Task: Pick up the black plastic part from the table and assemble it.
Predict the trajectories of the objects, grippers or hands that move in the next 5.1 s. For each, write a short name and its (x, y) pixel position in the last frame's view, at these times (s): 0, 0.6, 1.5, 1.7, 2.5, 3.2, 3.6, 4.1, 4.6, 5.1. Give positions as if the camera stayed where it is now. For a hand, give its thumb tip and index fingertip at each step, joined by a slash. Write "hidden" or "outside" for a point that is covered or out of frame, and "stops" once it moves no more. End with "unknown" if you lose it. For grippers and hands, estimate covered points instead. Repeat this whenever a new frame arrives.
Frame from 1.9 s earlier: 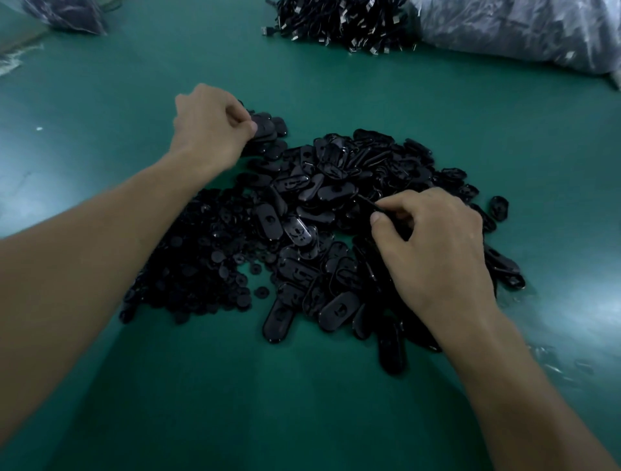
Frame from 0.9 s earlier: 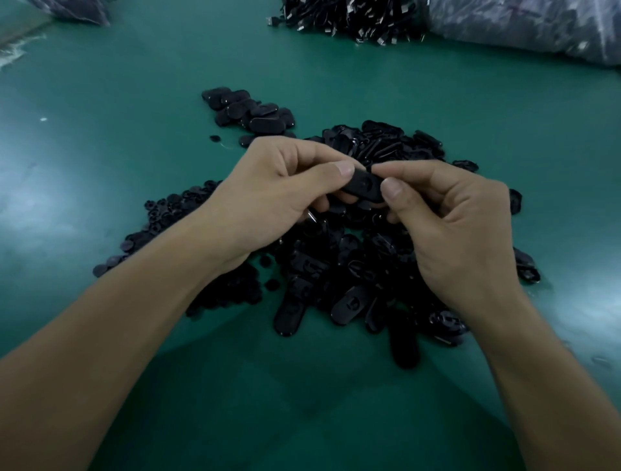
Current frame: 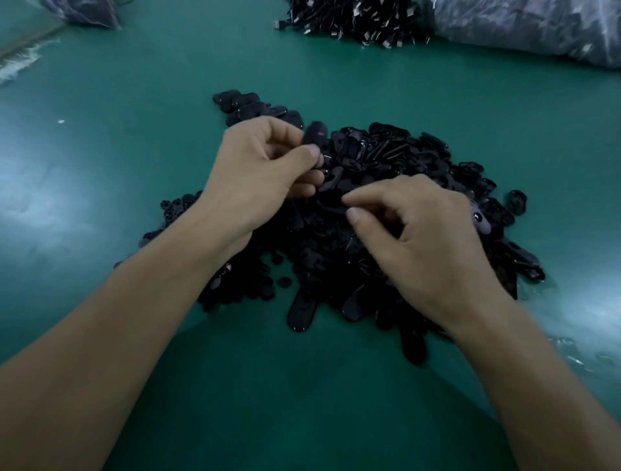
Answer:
black oval plastic part: (313, 139) (283, 129) (345, 165) (361, 175) (372, 182) (370, 191) (374, 190) (376, 192) stops
left hand: (314, 150)/(306, 146) (286, 117)/(275, 118) (340, 167)/(343, 152) (353, 179)/(354, 162) (370, 201)/(371, 168) (368, 206)/(374, 169) (372, 203)/(374, 177) (373, 207)/(375, 182) (375, 206)/(380, 181) (376, 210)/(381, 188)
right hand: (353, 206)/(342, 196) (270, 227)/(275, 225) (382, 175)/(388, 172) (383, 182)/(388, 168) (397, 177)/(391, 160) (384, 184)/(386, 174) (384, 188)/(417, 178) (384, 192)/(413, 186) (385, 190)/(415, 199) (381, 193)/(411, 203)

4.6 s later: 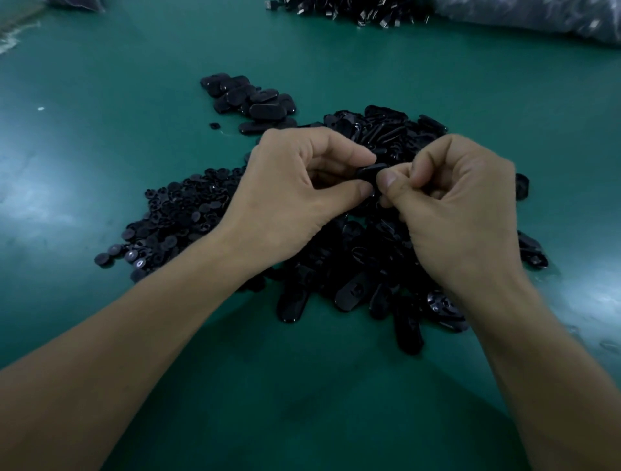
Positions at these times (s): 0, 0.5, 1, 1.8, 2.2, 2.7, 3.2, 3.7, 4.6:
black oval plastic part: (372, 174) (370, 179) (356, 171) (365, 178) (364, 180) stops
left hand: (369, 191)/(373, 164) (370, 195)/(374, 171) (356, 181)/(362, 163) (368, 189)/(365, 155) (371, 190)/(361, 163) (368, 190)/(363, 166) (368, 193)/(364, 169) (366, 194)/(364, 173) (374, 200)/(360, 168)
right hand: (379, 173)/(410, 182) (375, 178)/(406, 186) (363, 179)/(387, 182) (373, 185)/(381, 174) (370, 189)/(381, 176) (369, 189)/(377, 180) (369, 197)/(373, 183) (368, 191)/(372, 183) (365, 193)/(369, 182)

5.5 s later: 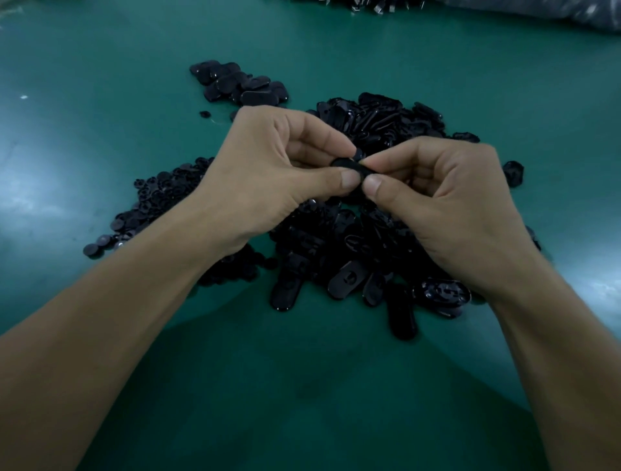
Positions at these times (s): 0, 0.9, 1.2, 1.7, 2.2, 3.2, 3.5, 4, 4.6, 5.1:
black oval plastic part: (353, 172) (358, 174) (357, 168) (352, 160) (355, 156) (351, 168) (339, 162) (356, 158) (360, 165) (358, 166)
small black round plastic button: hidden (362, 178) (362, 171) (363, 162) (368, 158) hidden hidden hidden hidden hidden
left hand: (359, 184)/(350, 157) (355, 188)/(356, 153) (349, 183)/(351, 152) (351, 176)/(347, 150) (352, 176)/(343, 147) (354, 183)/(356, 161) (339, 170)/(342, 151) (352, 166)/(340, 142) (356, 175)/(346, 146) (359, 176)/(347, 149)
right hand: (360, 178)/(361, 164) (364, 179)/(372, 172) (370, 172)/(368, 142) (367, 161)/(364, 139) (366, 160)/(369, 151) (361, 172)/(358, 153) (354, 176)/(340, 137) (373, 161)/(366, 145) (366, 173)/(372, 161) (366, 175)/(372, 165)

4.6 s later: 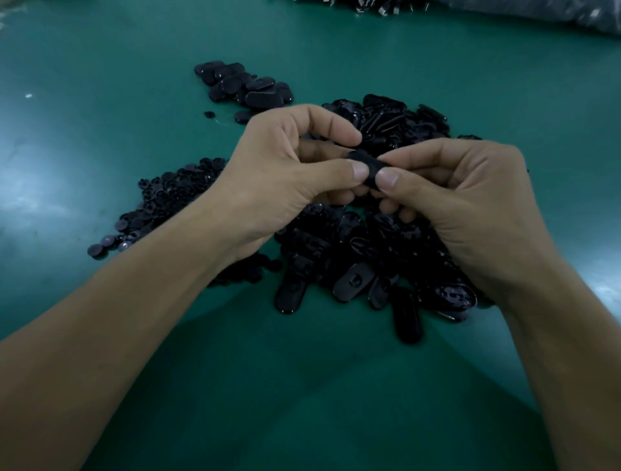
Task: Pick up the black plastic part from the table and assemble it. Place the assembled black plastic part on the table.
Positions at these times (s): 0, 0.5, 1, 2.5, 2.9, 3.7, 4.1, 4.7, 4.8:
black oval plastic part: (369, 167) (367, 168) (364, 175) (267, 96) (266, 94) stops
black oval plastic part: hidden hidden hidden hidden (396, 183) (366, 151) (372, 159) (376, 153) (376, 151)
left hand: (363, 177)/(353, 148) (366, 178)/(355, 150) (367, 187)/(365, 163) (263, 87)/(248, 76) (278, 68)/(270, 67) (368, 166)/(371, 155) (368, 188)/(379, 149) (361, 168)/(368, 149) (356, 159)/(363, 141)
right hand: (373, 175)/(380, 163) (373, 177)/(380, 167) (368, 183)/(376, 178) (386, 194)/(401, 175) (398, 178)/(392, 173) (391, 154)/(384, 154) (396, 150)/(399, 140) stops

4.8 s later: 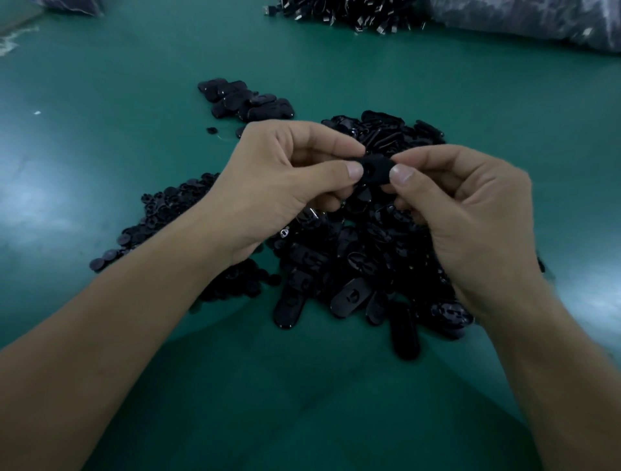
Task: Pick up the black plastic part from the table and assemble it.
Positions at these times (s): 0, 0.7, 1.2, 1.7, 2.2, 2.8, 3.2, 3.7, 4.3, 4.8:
black oval plastic part: (372, 169) (288, 122) (295, 123) (339, 161) (322, 140) (323, 144) stops
left hand: (353, 176)/(359, 159) (277, 121)/(276, 113) (283, 121)/(283, 114) (327, 154)/(332, 144) (312, 131)/(316, 120) (314, 131)/(322, 122) (316, 134)/(322, 124) stops
right hand: (393, 168)/(395, 158) (260, 221)/(279, 216) (261, 217)/(277, 218) (375, 159)/(380, 153) (393, 194)/(385, 189) (337, 231)/(346, 230) (331, 225)/(346, 230) (339, 216)/(339, 214) (337, 224)/(350, 230) (345, 223)/(349, 224)

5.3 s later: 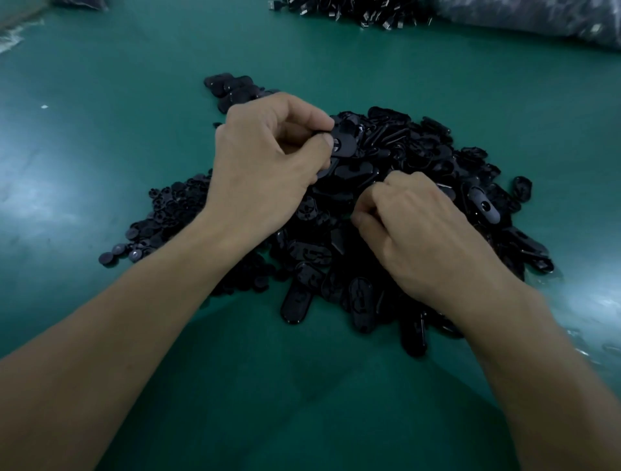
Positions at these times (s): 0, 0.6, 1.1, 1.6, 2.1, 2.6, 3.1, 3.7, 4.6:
black oval plastic part: (337, 144) (353, 158) (363, 153) (365, 161) (372, 171) (370, 179) (360, 173) (371, 176) (369, 177)
left hand: (328, 134)/(333, 126) (347, 169)/(349, 146) (355, 167)/(356, 139) (362, 179)/(366, 151) (369, 193)/(376, 161) (365, 190)/(378, 170) (362, 180)/(366, 165) (366, 183)/(373, 165) (368, 186)/(372, 168)
right hand: (354, 204)/(361, 213) (390, 174)/(383, 163) (389, 171)/(393, 159) (382, 169)/(384, 157) (378, 175)/(410, 156) (372, 183)/(397, 191) (372, 176)/(379, 154) (376, 179)/(384, 172) (374, 182)/(386, 181)

